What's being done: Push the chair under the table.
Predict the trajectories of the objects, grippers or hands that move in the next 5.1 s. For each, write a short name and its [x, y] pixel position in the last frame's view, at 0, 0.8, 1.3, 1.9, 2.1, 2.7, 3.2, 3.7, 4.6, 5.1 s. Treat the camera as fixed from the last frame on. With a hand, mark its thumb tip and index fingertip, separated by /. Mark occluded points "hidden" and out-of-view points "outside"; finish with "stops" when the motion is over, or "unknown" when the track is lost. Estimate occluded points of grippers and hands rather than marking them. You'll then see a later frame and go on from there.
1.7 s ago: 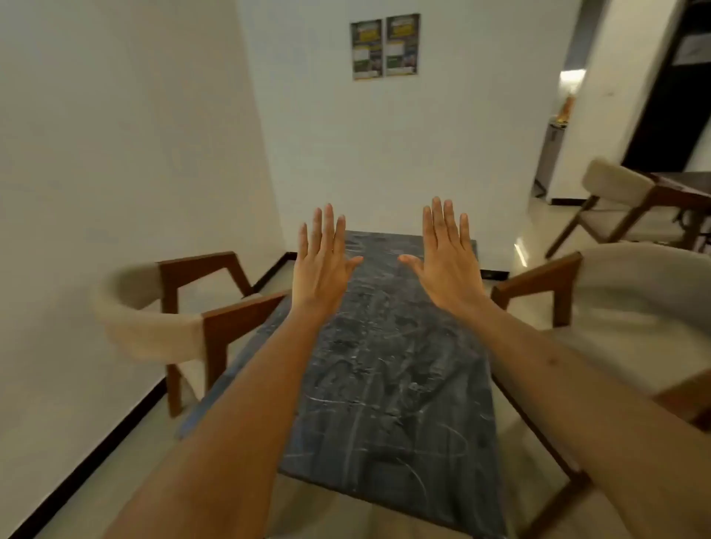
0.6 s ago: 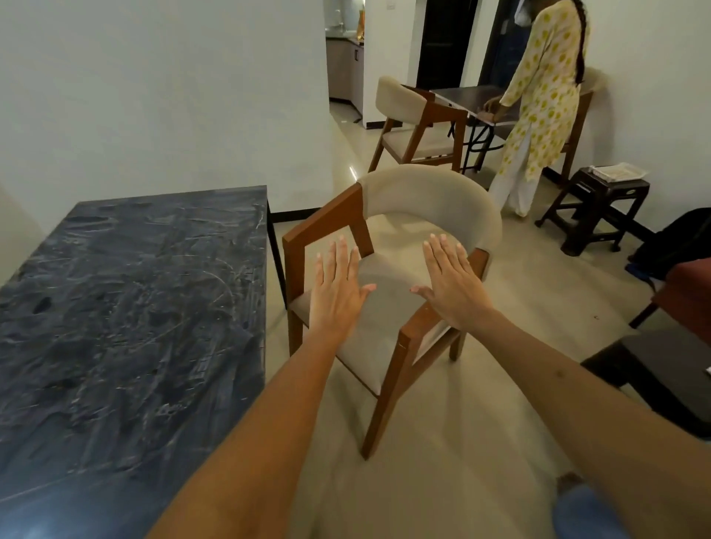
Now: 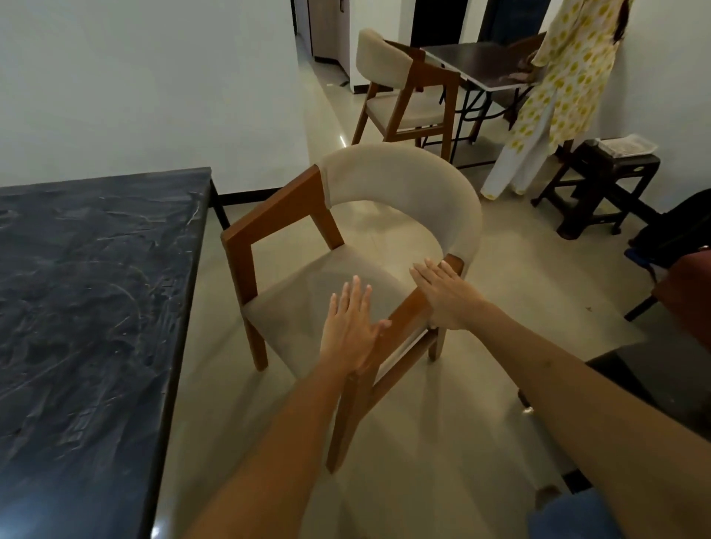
wooden armchair with beige upholstery: [339, 295] [353, 285] [351, 295] [338, 298] [340, 296] [338, 307] [346, 284] [346, 276] [339, 269] [320, 275]
left hand: [390, 317]/[366, 283] [383, 358]/[376, 335] [359, 368]/[358, 335] [269, 410]/[265, 377] [270, 409]/[265, 375] [276, 422]/[272, 393] [294, 429]/[260, 394] [314, 354]/[279, 367] [320, 358]/[324, 380] [292, 370]/[287, 404]
right hand: [425, 311]/[409, 265] [423, 316]/[420, 284] [401, 335]/[411, 306] [337, 376]/[360, 356] [334, 381]/[363, 352] [334, 249]/[334, 242] [332, 202]/[323, 182] [333, 203]/[331, 189] [307, 204]/[314, 195] [287, 207]/[294, 199]

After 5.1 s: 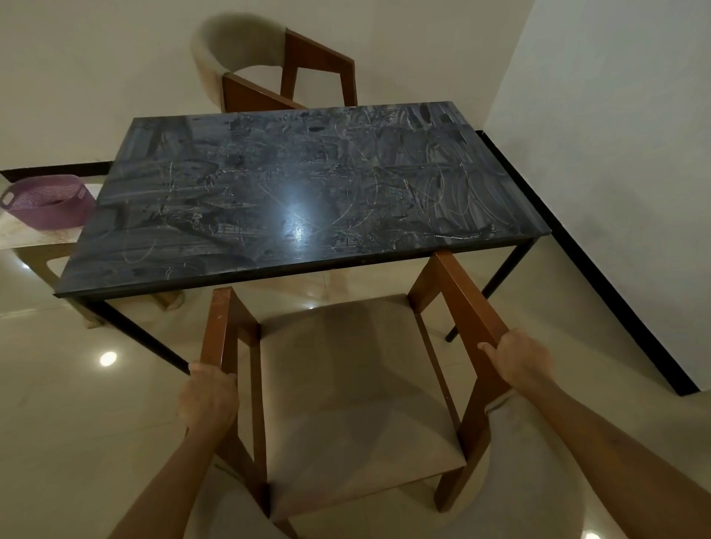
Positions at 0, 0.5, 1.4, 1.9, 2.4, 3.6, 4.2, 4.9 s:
left hand: [230, 375]/[194, 373] [228, 368]/[202, 374] [227, 368]/[202, 375] [334, 326]/[318, 289] [543, 272]/[523, 229] [571, 126]/[553, 102] [531, 63]/[514, 47] [439, 20]/[423, 9]
right hand: [480, 340]/[507, 347] [476, 337]/[501, 348] [478, 337]/[501, 336] [471, 328]/[501, 289] [599, 277]/[635, 238] [597, 124]/[612, 99] [553, 57]/[559, 36] [456, 16]/outside

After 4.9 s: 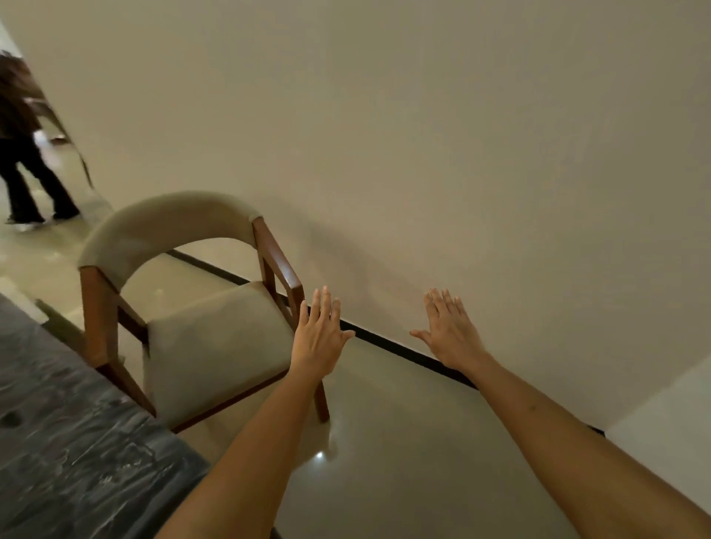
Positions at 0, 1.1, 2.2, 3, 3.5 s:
wooden armchair with beige upholstery: [206, 339] [206, 339] [210, 339] [218, 336] [222, 330]
left hand: [352, 327]/[334, 294] [284, 249]/[262, 243] [285, 253]/[263, 255] [293, 259]/[269, 260] [291, 278]/[271, 279]
right hand: [413, 325]/[430, 289] [301, 233]/[292, 208] [274, 236]/[252, 229] [281, 239]/[265, 226] [290, 262]/[284, 246]

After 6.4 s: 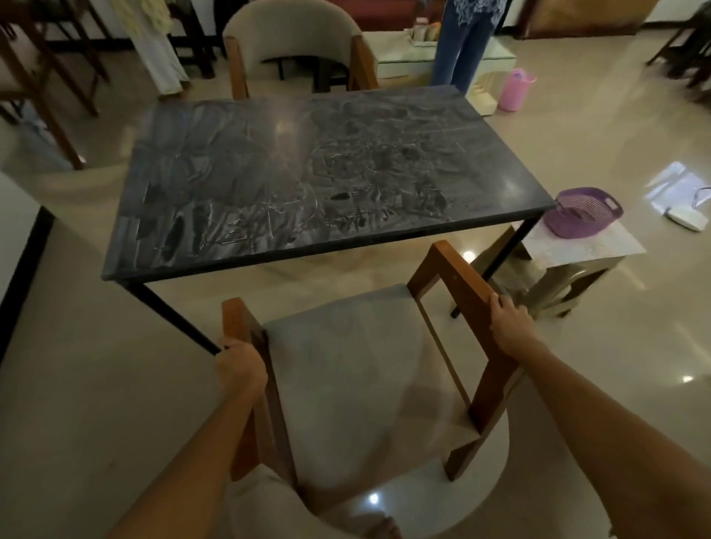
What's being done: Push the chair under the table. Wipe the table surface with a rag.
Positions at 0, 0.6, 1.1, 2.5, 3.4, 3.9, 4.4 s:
wooden armchair with beige upholstery: [361, 400] [370, 377] [370, 373] [371, 366] [356, 359] stops
left hand: [246, 347]/[213, 340] [264, 322]/[235, 309] [270, 321]/[242, 316] [280, 301]/[254, 300] [416, 288]/[401, 265] [574, 247]/[546, 224] [617, 231]/[598, 206]
right hand: [493, 325]/[496, 292] [495, 308]/[503, 280] [493, 301]/[518, 286] [493, 287]/[513, 281] [519, 275]/[531, 250] [614, 257]/[623, 231] [656, 232]/[653, 211]

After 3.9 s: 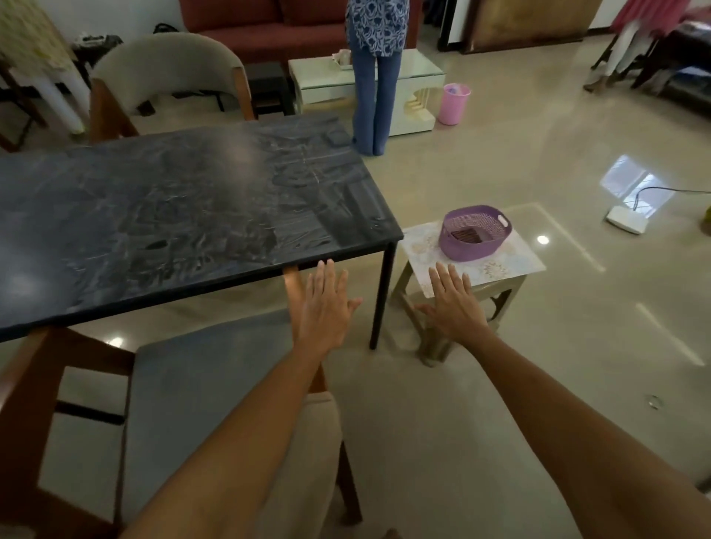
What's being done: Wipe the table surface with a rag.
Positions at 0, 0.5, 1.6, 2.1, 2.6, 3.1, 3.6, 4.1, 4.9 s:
red checkered rag: [470, 235] [470, 235] [470, 235] [470, 235] [470, 235] [470, 235] [470, 235] [467, 243] [468, 219]
left hand: [359, 295]/[340, 268] [431, 267]/[414, 239] [489, 167]/[470, 153] [491, 165]/[469, 161] [475, 145]/[456, 145] [468, 172]/[459, 180] [464, 212]/[469, 231] [470, 238]/[476, 260] [477, 225]/[470, 232]
right hand: [418, 300]/[435, 268] [466, 267]/[478, 240] [515, 162]/[509, 140] [515, 148]/[497, 132] [495, 119]/[466, 114] [472, 134]/[443, 143] [466, 208]/[463, 220] [459, 249]/[454, 262] [459, 220]/[458, 231]

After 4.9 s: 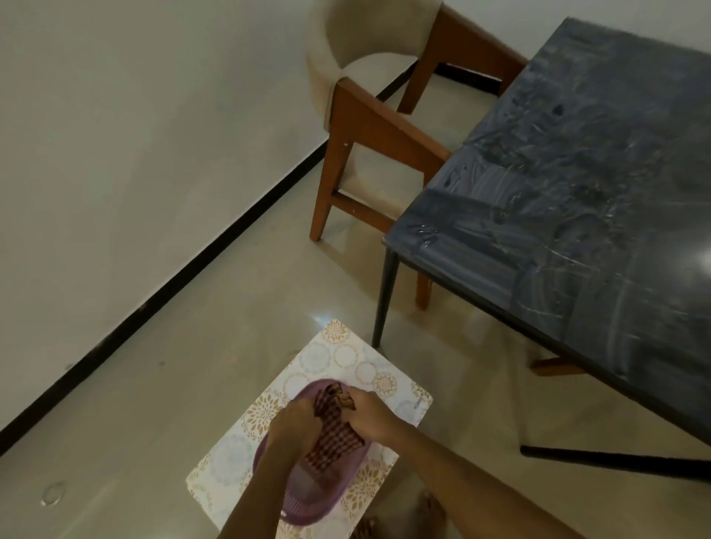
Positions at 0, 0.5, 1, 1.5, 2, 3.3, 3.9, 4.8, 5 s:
red checkered rag: [331, 428] [429, 341] [579, 249] [586, 183] [543, 112] [526, 93] [512, 102] [536, 126] [568, 105]
left hand: [310, 414]/[317, 408] [402, 317]/[400, 302] [540, 228]/[526, 205] [519, 169]/[520, 167] [507, 155]/[492, 167] [505, 167]/[489, 168] [504, 164]/[486, 168] [528, 174]/[506, 184] [528, 181]/[510, 182]
right hand: [343, 408]/[337, 399] [429, 331]/[430, 318] [596, 243]/[582, 234] [599, 168]/[590, 169] [566, 114]/[570, 115] [511, 112]/[502, 97] [502, 117]/[488, 110] [531, 147]/[515, 138] [557, 119]/[549, 105]

